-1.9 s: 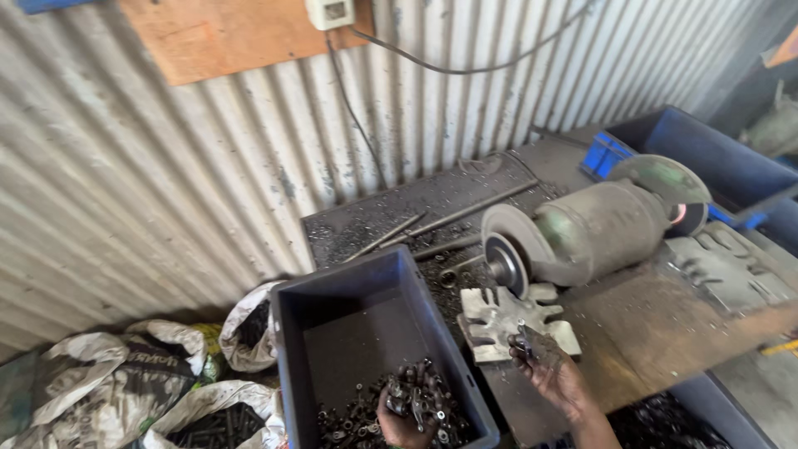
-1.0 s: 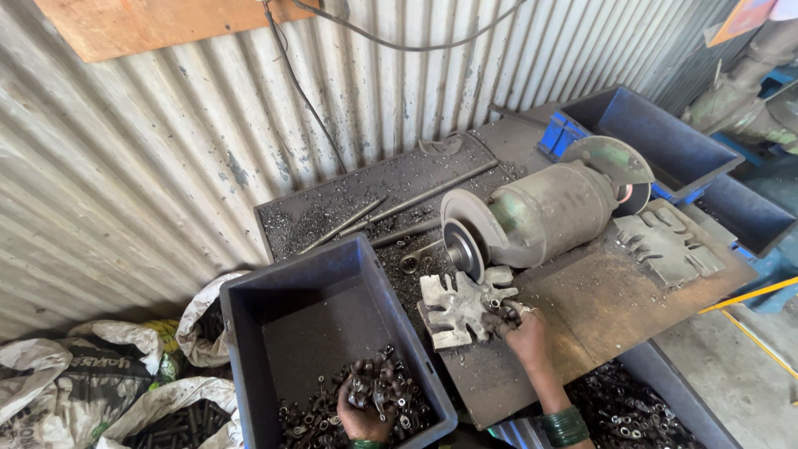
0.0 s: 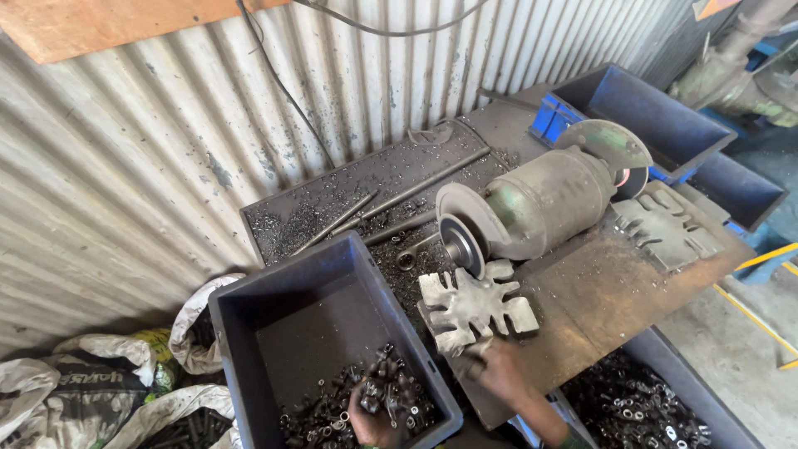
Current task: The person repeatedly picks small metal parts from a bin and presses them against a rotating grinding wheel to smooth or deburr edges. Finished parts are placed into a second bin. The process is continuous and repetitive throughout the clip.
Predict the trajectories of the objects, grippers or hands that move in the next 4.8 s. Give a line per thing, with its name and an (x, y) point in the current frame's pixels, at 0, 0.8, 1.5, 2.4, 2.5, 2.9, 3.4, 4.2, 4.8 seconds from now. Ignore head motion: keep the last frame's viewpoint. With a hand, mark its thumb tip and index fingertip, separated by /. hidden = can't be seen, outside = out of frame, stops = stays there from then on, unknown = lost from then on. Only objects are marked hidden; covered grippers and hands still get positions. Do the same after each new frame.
small metal rocker part: (474, 357) (476, 297) (494, 286) (492, 287) (497, 290) (484, 281) (490, 286) hidden hidden
small metal rocker part: hidden hidden hidden hidden hidden hidden hidden (388, 362) (485, 295)
right hand: (465, 357)/(471, 343) (472, 302)/(478, 296) (501, 299)/(499, 282) (493, 303)/(499, 286) (493, 300)/(501, 291) (490, 286)/(493, 274) (489, 297)/(495, 284) (401, 362)/(389, 356) (487, 307)/(478, 281)

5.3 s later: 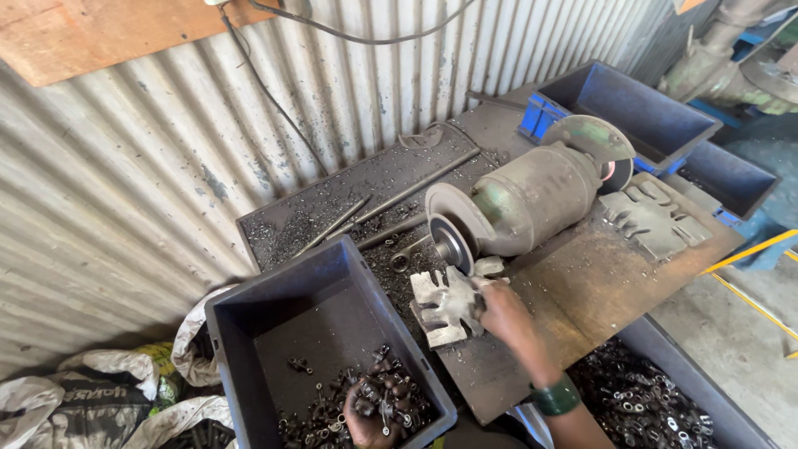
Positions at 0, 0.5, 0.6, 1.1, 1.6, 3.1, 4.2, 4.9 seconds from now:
handful of small dark metal parts: (374, 400) (374, 401) (372, 402) (373, 402) (374, 408) (376, 396) (372, 396) (393, 392)
small metal rocker part: (479, 297) (456, 298) (455, 297) (481, 292) (479, 284) (475, 277) hidden hidden
left hand: (361, 383)/(378, 366) (360, 381)/(377, 367) (358, 382)/(374, 369) (357, 385)/(374, 377) (357, 387)/(372, 383) (358, 376)/(374, 371) (355, 376)/(375, 371) (369, 364)/(392, 361)
right hand: (473, 309)/(470, 280) (471, 318)/(481, 301) (457, 322)/(479, 291) (485, 306)/(495, 292) (494, 291)/(495, 279) (488, 284)/(490, 272) (540, 324)/(543, 302) (396, 367)/(380, 355)

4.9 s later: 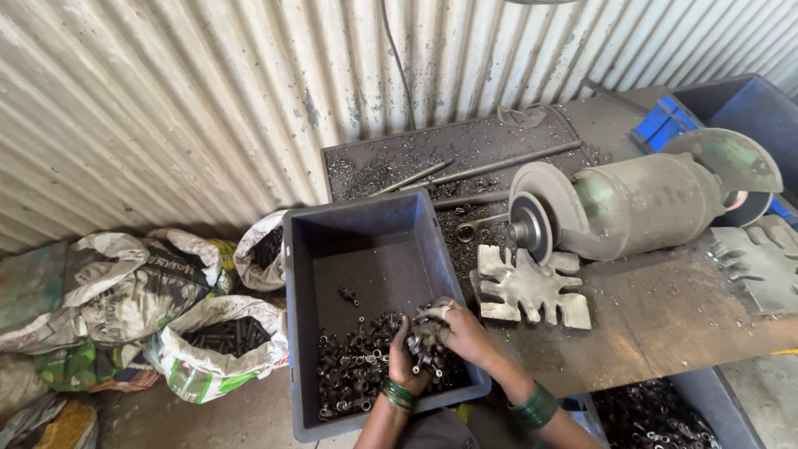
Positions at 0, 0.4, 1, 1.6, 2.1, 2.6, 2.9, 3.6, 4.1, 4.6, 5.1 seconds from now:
handful of small dark metal parts: (420, 349) (415, 348) (444, 336) (447, 348) (449, 347) (447, 354) (444, 358) (428, 338) stops
small metal rocker part: (424, 322) (560, 300) (557, 299) (549, 296) (549, 295) (546, 297) (545, 300) (536, 278) (533, 275) (538, 290) (532, 277)
left hand: (405, 317)/(427, 322) (406, 323)/(421, 327) (457, 327)/(452, 306) (470, 352)/(471, 313) (476, 350)/(473, 318) (467, 363)/(466, 319) (467, 364)/(463, 319) (431, 302)/(435, 315) (427, 312)/(436, 310) stops
right hand: (430, 328)/(419, 312) (546, 304)/(557, 282) (566, 316)/(575, 290) (557, 313)/(563, 290) (554, 308)/(563, 293) (554, 318)/(560, 297) (551, 318)/(556, 298) (547, 294)/(553, 284) (549, 292)/(555, 277) (539, 298)/(549, 292) (538, 289)/(544, 281)

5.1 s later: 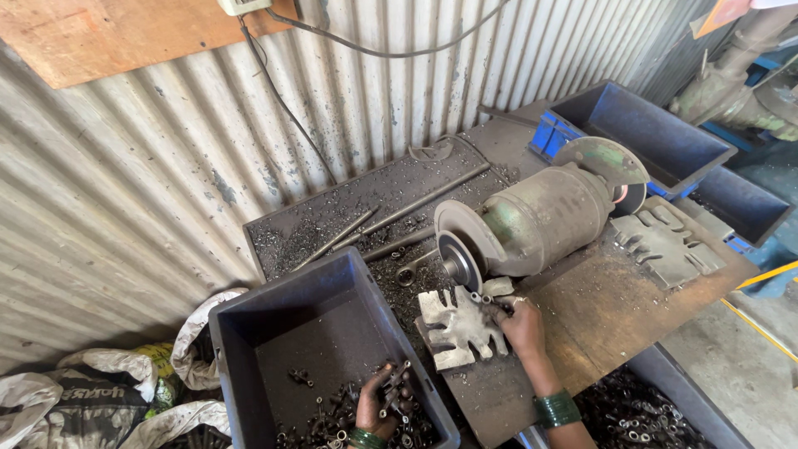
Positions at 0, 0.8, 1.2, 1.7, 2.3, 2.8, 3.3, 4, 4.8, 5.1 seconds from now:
dirty brown rag: hidden (598, 354) (488, 350) (489, 358) (483, 364) (509, 360) (496, 369) (507, 367) (464, 382) (406, 431)
left hand: (389, 365)/(397, 364) (372, 351)/(345, 338) (470, 386)/(458, 355) (474, 389)/(474, 375) (475, 394)/(475, 382) (500, 396)/(506, 386) (499, 408)/(494, 388) (506, 398)/(500, 383) (363, 366)/(352, 353) (365, 359)/(347, 332)
right hand: (490, 310)/(494, 300) (583, 351)/(604, 330) (475, 340)/(498, 311) (473, 349)/(490, 322) (461, 357)/(503, 312) (504, 376)/(528, 326) (486, 367)/(508, 361) (503, 361)/(528, 373) (450, 386)/(443, 366) (408, 429)/(402, 413)

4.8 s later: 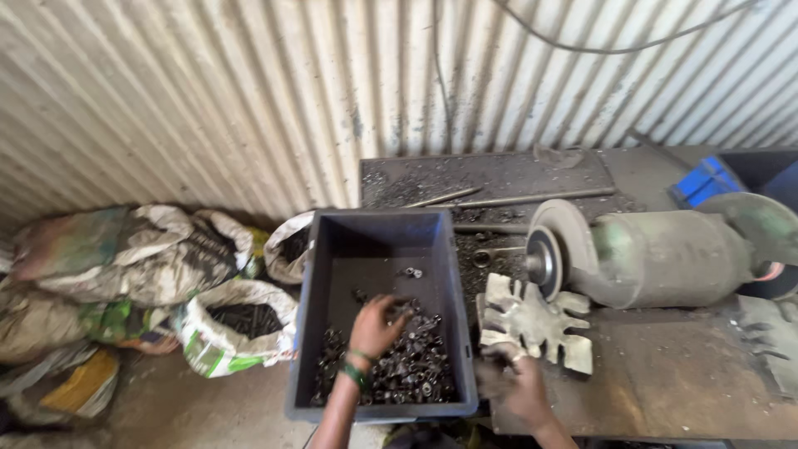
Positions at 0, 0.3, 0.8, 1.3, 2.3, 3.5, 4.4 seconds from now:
dirty brown rag: (495, 374) (424, 388) (432, 367) (439, 362) hidden hidden hidden
few small dark metal parts: hidden (400, 304) (404, 294) (402, 294) (447, 324) (458, 328) (451, 312)
small metal rocker part: hidden hidden hidden hidden (544, 340) (544, 336) (553, 322)
left hand: (411, 315)/(406, 300) (413, 314)/(406, 285) (424, 317)/(420, 285) (427, 305)/(426, 293) (446, 312)/(455, 300) (459, 331)/(475, 319) (460, 315)/(466, 298)
right hand: (480, 371)/(481, 351) (426, 388)/(427, 373) (431, 374)/(434, 358) (431, 353)/(436, 346) (531, 335)/(556, 323) (548, 358)/(558, 340) (566, 332)/(571, 317)

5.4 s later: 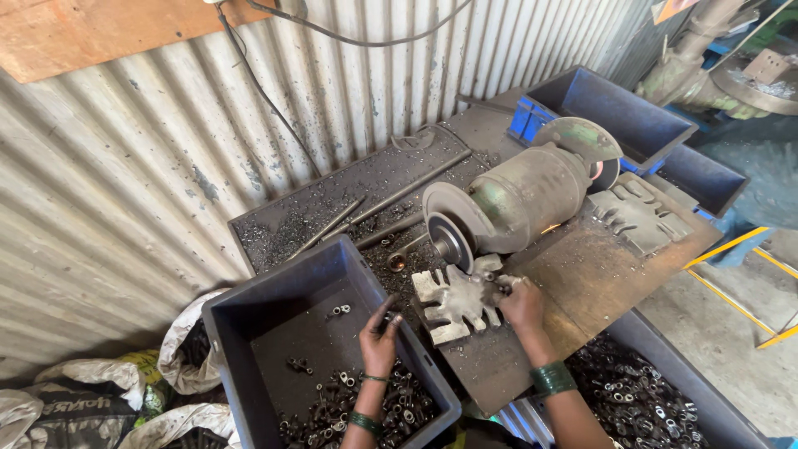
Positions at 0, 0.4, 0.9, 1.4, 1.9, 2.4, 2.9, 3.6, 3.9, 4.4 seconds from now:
few small dark metal parts: (388, 321) (384, 317) (385, 319) (406, 322) hidden hidden hidden hidden hidden hidden
small metal rocker part: hidden hidden hidden hidden (433, 347) (401, 392) (420, 348) (482, 288) (480, 283) (476, 285)
handful of small dark metal parts: hidden hidden hidden hidden hidden hidden (390, 354) (367, 333) (400, 347) (395, 352)
left hand: (402, 315)/(393, 293) (400, 314)/(388, 293) (403, 313)/(390, 296) (422, 315)/(417, 309) (384, 295)/(381, 293) (371, 328)/(374, 311) (407, 365)/(382, 325) (357, 309)/(363, 308) (383, 322)/(395, 330) (374, 332)/(385, 330)
right hand: (494, 290)/(499, 276) (492, 292)/(491, 278) (485, 290)/(493, 279) (598, 339)/(613, 325) (440, 363)/(433, 340) (422, 399)/(405, 379) (430, 364)/(422, 335) (496, 303)/(496, 289) (494, 295)/(493, 280) (496, 298)/(491, 281)

